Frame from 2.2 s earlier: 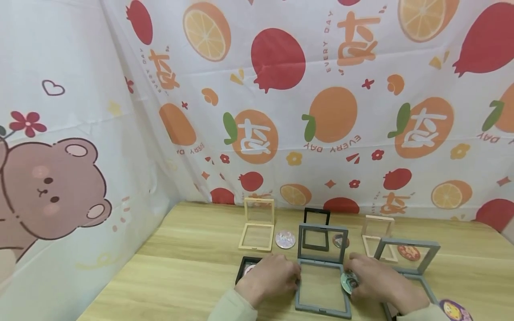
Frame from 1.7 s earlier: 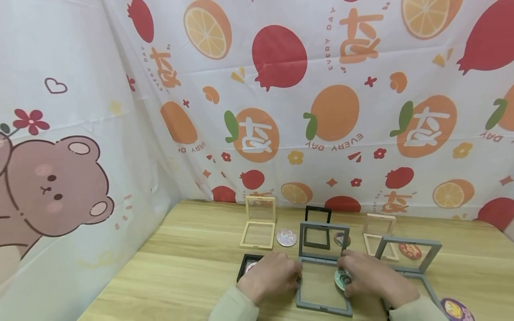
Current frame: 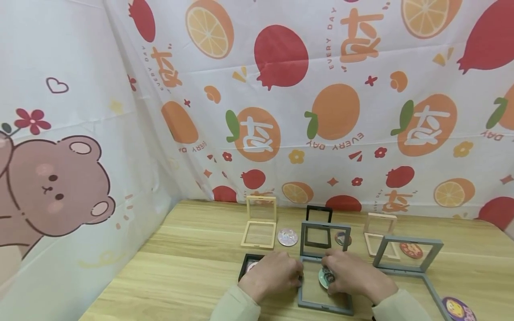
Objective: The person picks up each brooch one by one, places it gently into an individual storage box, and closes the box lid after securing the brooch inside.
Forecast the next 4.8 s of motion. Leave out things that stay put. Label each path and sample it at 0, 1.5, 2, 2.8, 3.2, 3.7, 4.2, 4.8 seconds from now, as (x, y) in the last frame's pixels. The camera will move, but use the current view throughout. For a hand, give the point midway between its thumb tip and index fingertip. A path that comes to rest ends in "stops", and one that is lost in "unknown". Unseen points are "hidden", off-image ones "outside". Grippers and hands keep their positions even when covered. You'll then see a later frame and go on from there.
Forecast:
left hand: (288, 284) (287, 263) (283, 248) (286, 233) (290, 232) (291, 229) stops
right hand: (312, 284) (315, 272) (327, 268) (336, 238) (333, 232) (332, 230) (331, 229) (330, 234)

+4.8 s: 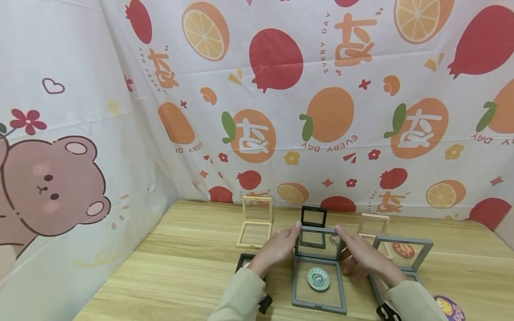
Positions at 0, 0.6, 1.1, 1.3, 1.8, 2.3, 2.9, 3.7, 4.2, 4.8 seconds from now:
gray hinged display box: (319, 270) (319, 273) (319, 275) (319, 276) (319, 279) stops
left hand: (286, 228) (288, 233) (287, 236) (288, 239) (289, 250) (290, 252) (290, 256) (288, 268) (286, 276) (285, 283)
right hand: (324, 235) (325, 241) (327, 243) (326, 246) (326, 256) (325, 260) (325, 263) (324, 271) (323, 275) (322, 282)

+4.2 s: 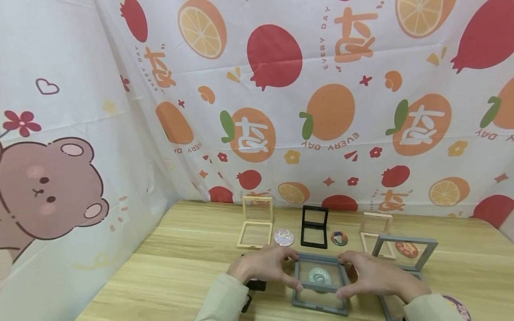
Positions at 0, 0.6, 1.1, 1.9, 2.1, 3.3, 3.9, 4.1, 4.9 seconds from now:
left hand: (288, 277) (287, 284) (287, 290) (286, 292) (285, 293) (285, 293) (285, 295) (285, 295) (303, 273)
right hand: (325, 276) (324, 283) (324, 290) (323, 294) (322, 294) (320, 288) (321, 290) (322, 291) (327, 277)

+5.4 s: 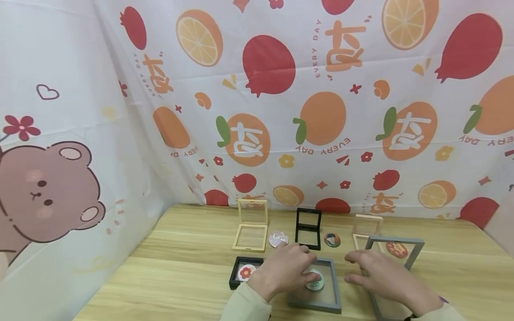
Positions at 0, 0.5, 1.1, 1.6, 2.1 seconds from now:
left hand: (305, 276) (319, 281) (334, 292) (347, 298) (354, 301)
right hand: (332, 273) (350, 276) (362, 275) (376, 275) (385, 276)

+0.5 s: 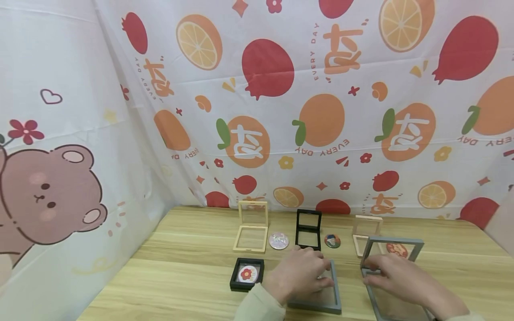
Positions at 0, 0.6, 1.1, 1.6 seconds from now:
left hand: (319, 282) (334, 293) (347, 298) (354, 302)
right hand: (350, 276) (362, 276) (376, 275) (385, 277)

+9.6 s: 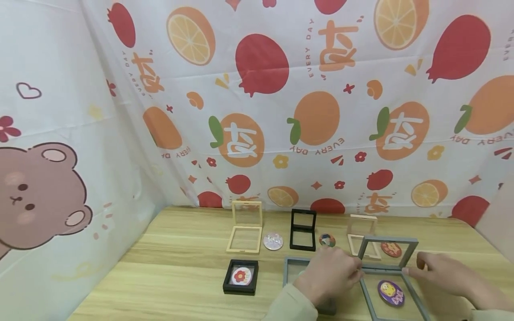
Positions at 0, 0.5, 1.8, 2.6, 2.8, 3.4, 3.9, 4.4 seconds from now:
left hand: (350, 275) (346, 248) (356, 247) (357, 249) (357, 248) (358, 249) (358, 249) (360, 252)

